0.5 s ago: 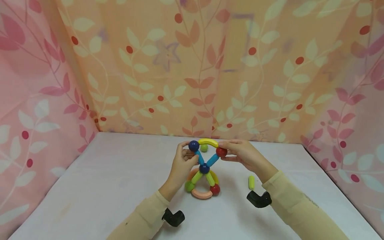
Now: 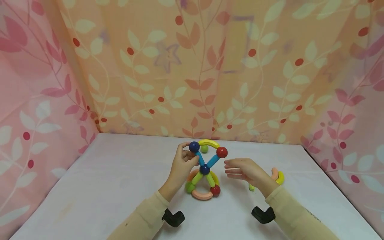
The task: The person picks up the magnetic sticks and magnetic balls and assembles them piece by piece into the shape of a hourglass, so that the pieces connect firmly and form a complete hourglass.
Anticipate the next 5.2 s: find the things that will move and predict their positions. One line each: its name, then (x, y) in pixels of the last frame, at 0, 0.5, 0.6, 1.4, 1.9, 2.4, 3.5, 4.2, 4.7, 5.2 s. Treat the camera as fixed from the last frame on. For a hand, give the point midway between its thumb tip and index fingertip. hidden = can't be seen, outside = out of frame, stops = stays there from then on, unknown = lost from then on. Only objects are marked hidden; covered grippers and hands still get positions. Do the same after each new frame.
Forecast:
yellow curved magnetic stick: (209, 143) (209, 142) (209, 142) (209, 143) (209, 142) (208, 142) (207, 143) (202, 140) stops
right hand: (225, 161) (216, 185) (216, 185) (215, 184) (218, 167) (223, 151) (219, 181) (217, 180) (242, 172) (256, 179)

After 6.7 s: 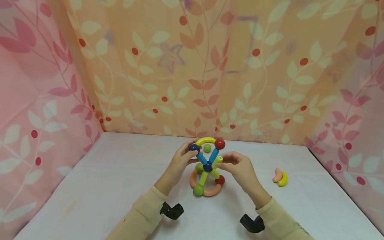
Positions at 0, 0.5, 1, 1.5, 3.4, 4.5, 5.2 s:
light green magnetic ball: (207, 149) (207, 149) (207, 149) (207, 149) (211, 152) (226, 152) (218, 155)
right hand: (218, 161) (213, 161) (214, 162) (223, 155) (210, 152) (224, 152) (215, 159)

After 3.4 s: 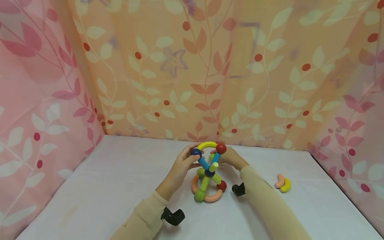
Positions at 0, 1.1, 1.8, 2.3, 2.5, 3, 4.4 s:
light green magnetic ball: (212, 157) (229, 157) (221, 161) (218, 161) (218, 161) (218, 161) (225, 157)
right hand: (211, 156) (226, 158) (217, 164) (214, 164) (217, 164) (220, 185) (220, 176)

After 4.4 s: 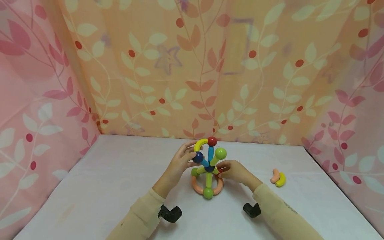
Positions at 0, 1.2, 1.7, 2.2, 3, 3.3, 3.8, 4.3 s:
yellow curved magnetic stick: (282, 180) (282, 180) (279, 175) (276, 169) (233, 141) (226, 142) (227, 144) (227, 145)
right hand: (217, 173) (283, 167) unknown

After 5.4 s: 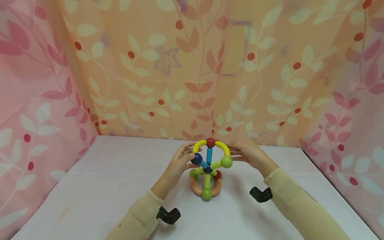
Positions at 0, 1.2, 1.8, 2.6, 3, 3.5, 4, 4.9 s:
peach curved magnetic stick: (268, 177) (268, 177) (268, 177) (268, 177) (265, 176) (256, 175) (240, 176) (222, 175)

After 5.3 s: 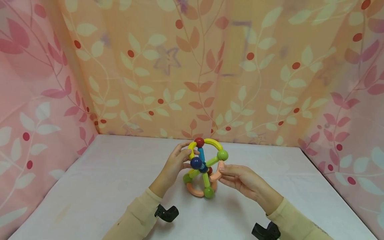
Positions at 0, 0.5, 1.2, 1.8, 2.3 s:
peach curved magnetic stick: (218, 173) (218, 171) (218, 170) (215, 167) (214, 167)

